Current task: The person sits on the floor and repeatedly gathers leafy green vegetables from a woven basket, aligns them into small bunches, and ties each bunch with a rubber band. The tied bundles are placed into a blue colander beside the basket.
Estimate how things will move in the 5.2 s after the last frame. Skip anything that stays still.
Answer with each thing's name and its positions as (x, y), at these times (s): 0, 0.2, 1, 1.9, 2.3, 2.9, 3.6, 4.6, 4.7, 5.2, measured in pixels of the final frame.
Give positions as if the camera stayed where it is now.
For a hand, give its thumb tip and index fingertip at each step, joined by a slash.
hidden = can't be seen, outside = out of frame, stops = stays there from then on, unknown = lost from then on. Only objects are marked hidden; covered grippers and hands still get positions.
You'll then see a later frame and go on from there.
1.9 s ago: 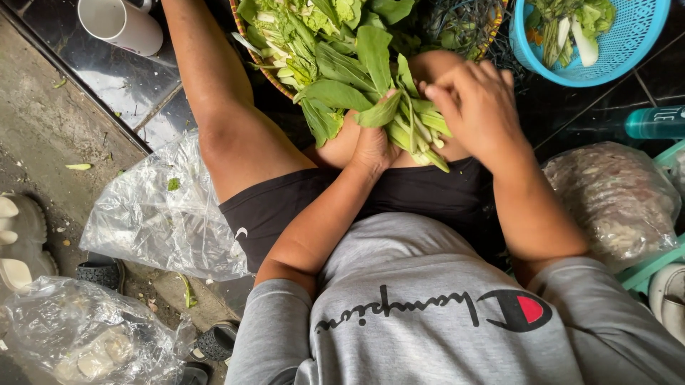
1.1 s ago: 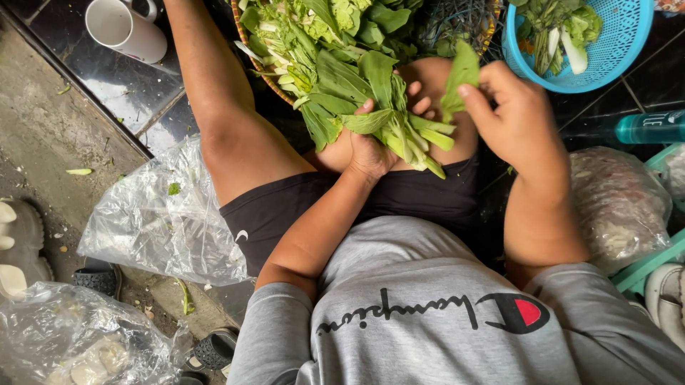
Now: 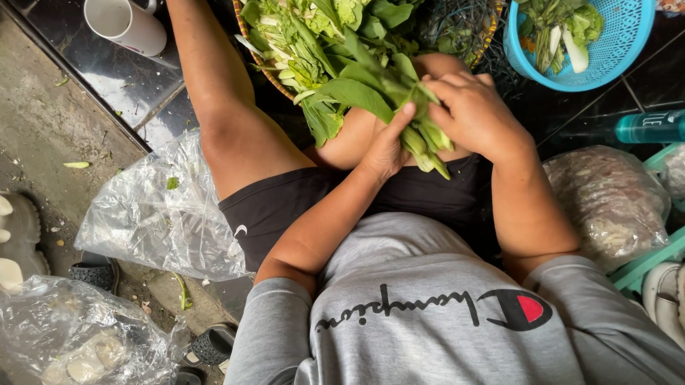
bunch of leafy greens: (396, 105) (397, 104) (410, 104) (413, 57) (432, 51) (511, 46) (376, 93) (383, 65) (400, 59) (394, 74)
bunch of leafy greens: hidden hidden hidden (344, 93) (332, 83) (268, 10) (265, 39) stops
left hand: (413, 104)/(426, 81) (394, 91)/(414, 82) (401, 115)/(409, 99) (385, 114)/(374, 46) (367, 93)/(362, 43) (321, 35)/(268, 36) (400, 101)/(405, 82) (410, 62)/(413, 41) (418, 69)/(433, 65) (430, 75)/(419, 41)
right hand: (429, 105)/(421, 87) (436, 100)/(421, 78) (462, 105)/(452, 88) (428, 109)/(418, 77) (433, 94)/(411, 84) (466, 60)/(461, 73) (415, 135)/(424, 123) (489, 93)/(435, 110) (477, 118)/(440, 83) (436, 118)/(427, 104)

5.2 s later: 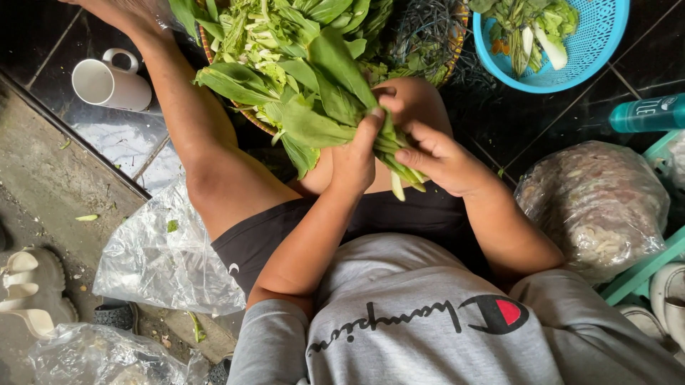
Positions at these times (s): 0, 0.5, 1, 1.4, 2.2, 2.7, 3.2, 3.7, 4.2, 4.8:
bunch of leafy greens: (348, 112) (343, 113) (345, 113) (349, 112) (360, 130) (377, 128) (387, 123) (405, 114) (401, 124) (396, 121)
thin dark tie band: hidden hidden outside outside (393, 138) hidden hidden hidden hidden hidden
left hand: (381, 110)/(368, 78) (383, 106)/(392, 103) (369, 105)/(370, 116) (373, 108)/(376, 108) (387, 119)/(388, 113) (415, 116)/(406, 111) (421, 136)/(408, 118) (385, 161)/(393, 141) (409, 152)/(378, 112) (421, 136)/(415, 105)
right hand: (396, 149)/(386, 135) (379, 156)/(381, 131) outside outside (411, 140)/(392, 127) (386, 161)/(383, 135) (392, 156)/(396, 138) (404, 150)/(420, 136) (421, 168)/(436, 127) (435, 159)/(438, 154)

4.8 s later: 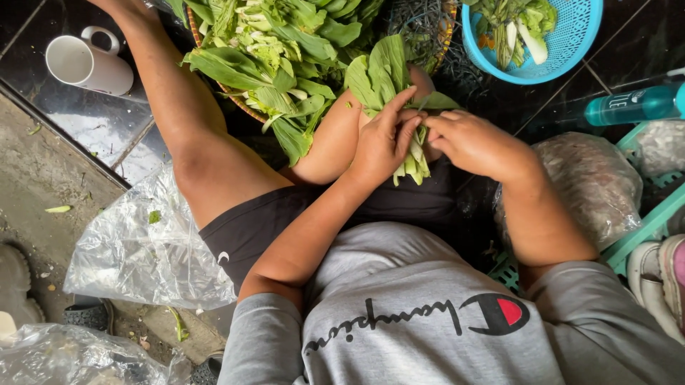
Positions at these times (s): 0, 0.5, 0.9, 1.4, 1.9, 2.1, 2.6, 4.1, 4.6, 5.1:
thin dark tie band: hidden (418, 125) (423, 107) (421, 116) (411, 138) (413, 120) (415, 123) (416, 134) (421, 130) (421, 131)
left hand: (418, 119)/(414, 87) (422, 128)/(417, 127) (417, 126)/(417, 124) (422, 124)/(419, 119) (408, 139)/(409, 129) (413, 138)/(408, 140) (418, 137)/(416, 131) (420, 137)/(419, 133) (424, 136)/(421, 134) (420, 131)/(420, 127)
right hand: (431, 144)/(433, 139) (426, 128)/(424, 106) (434, 94)/(425, 86) (429, 124)/(426, 109) (415, 151)/(413, 134) (426, 114)/(416, 108) (418, 124)/(411, 116) (419, 131)/(420, 128) (423, 126)/(419, 121) (426, 139)/(425, 133)

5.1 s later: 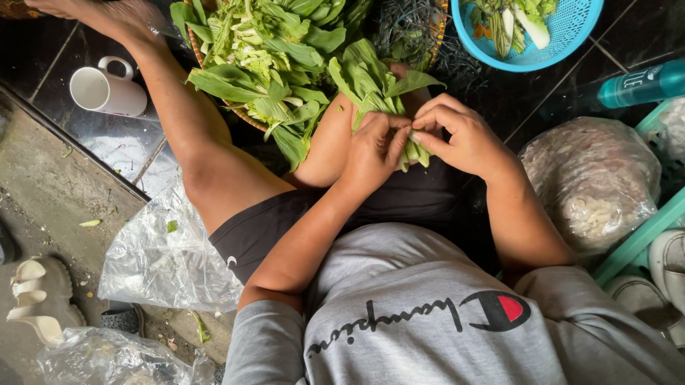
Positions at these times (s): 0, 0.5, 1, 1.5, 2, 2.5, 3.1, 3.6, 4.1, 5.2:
bunch of leafy greens: (380, 98) (382, 99) (379, 96) (379, 97) (382, 96) (384, 96) (383, 97) (384, 100) (384, 86) outside
left hand: (408, 128)/(408, 124) (409, 125)/(387, 83) (415, 128)/(403, 95) (406, 115)/(403, 122) (411, 130)/(395, 89) (402, 125)/(406, 106) (408, 133)/(402, 135) (391, 132)/(384, 134) (390, 136)/(390, 126) (234, 118)/(228, 117)
right hand: (416, 135)/(413, 129) (416, 121)/(417, 116) (416, 118)/(415, 115) (409, 122)/(411, 117) (415, 120)/(415, 114) (415, 126)/(416, 123) (411, 127)/(411, 124) (429, 125)/(429, 120) (397, 138)/(408, 91) outside

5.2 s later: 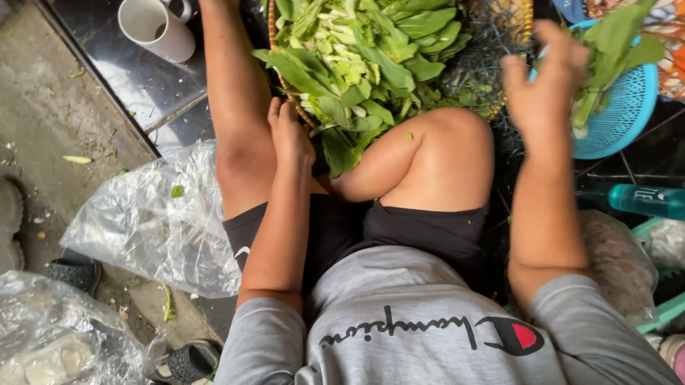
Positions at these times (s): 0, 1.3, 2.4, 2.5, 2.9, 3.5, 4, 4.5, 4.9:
bunch of leafy greens: (610, 59) (602, 72) stops
bunch of leafy greens: (302, 75) (313, 82) (339, 123) (350, 123) (360, 135) (356, 142) (362, 142) (474, 124) (407, 150)
left hand: (290, 104)/(277, 99) (321, 87)/(315, 98) (336, 105)/(360, 106) (343, 115)/(360, 112) (351, 124)/(363, 108) (350, 131)/(365, 118) (347, 124)/(362, 130) (357, 151)/(365, 115) (379, 154)/(386, 134)
right hand: (512, 60)/(537, 25) (342, 102)/(338, 89) (370, 128)/(359, 114) (391, 111)/(379, 99) (543, 67)/(549, 40) (378, 157)/(375, 146) (358, 167)/(351, 173) (520, 76)/(511, 75) (389, 138)/(404, 101)

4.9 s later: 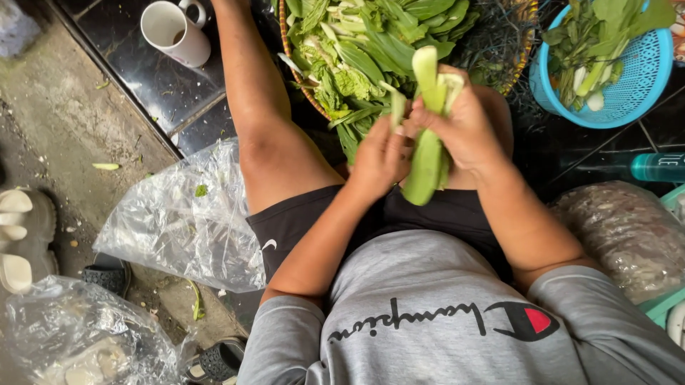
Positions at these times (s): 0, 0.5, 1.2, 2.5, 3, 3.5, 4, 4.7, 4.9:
bunch of leafy greens: (430, 123) (419, 94) (320, 106) (394, 116) (405, 118) (402, 122) (408, 102) (514, 109) (515, 121)
thin dark tie band: hidden hidden hidden hidden (468, 57) (518, 16) (469, 84) (476, 144) (477, 150)
left hand: (402, 130)/(406, 112) (398, 137)/(431, 156) (343, 97)/(363, 117) (412, 149)/(415, 159) (424, 145)/(429, 140) (421, 149)/(426, 143) (461, 140)/(468, 176) (503, 182)/(471, 120) (473, 166)/(472, 148)
right hand: (411, 113)/(424, 76) (408, 95)/(415, 80) (343, 156)/(342, 117) (414, 127)/(404, 130) (470, 63)/(462, 56) (534, 16)/(543, 9) (477, 83)/(478, 81) (476, 141)/(472, 129) (489, 145)/(480, 140)

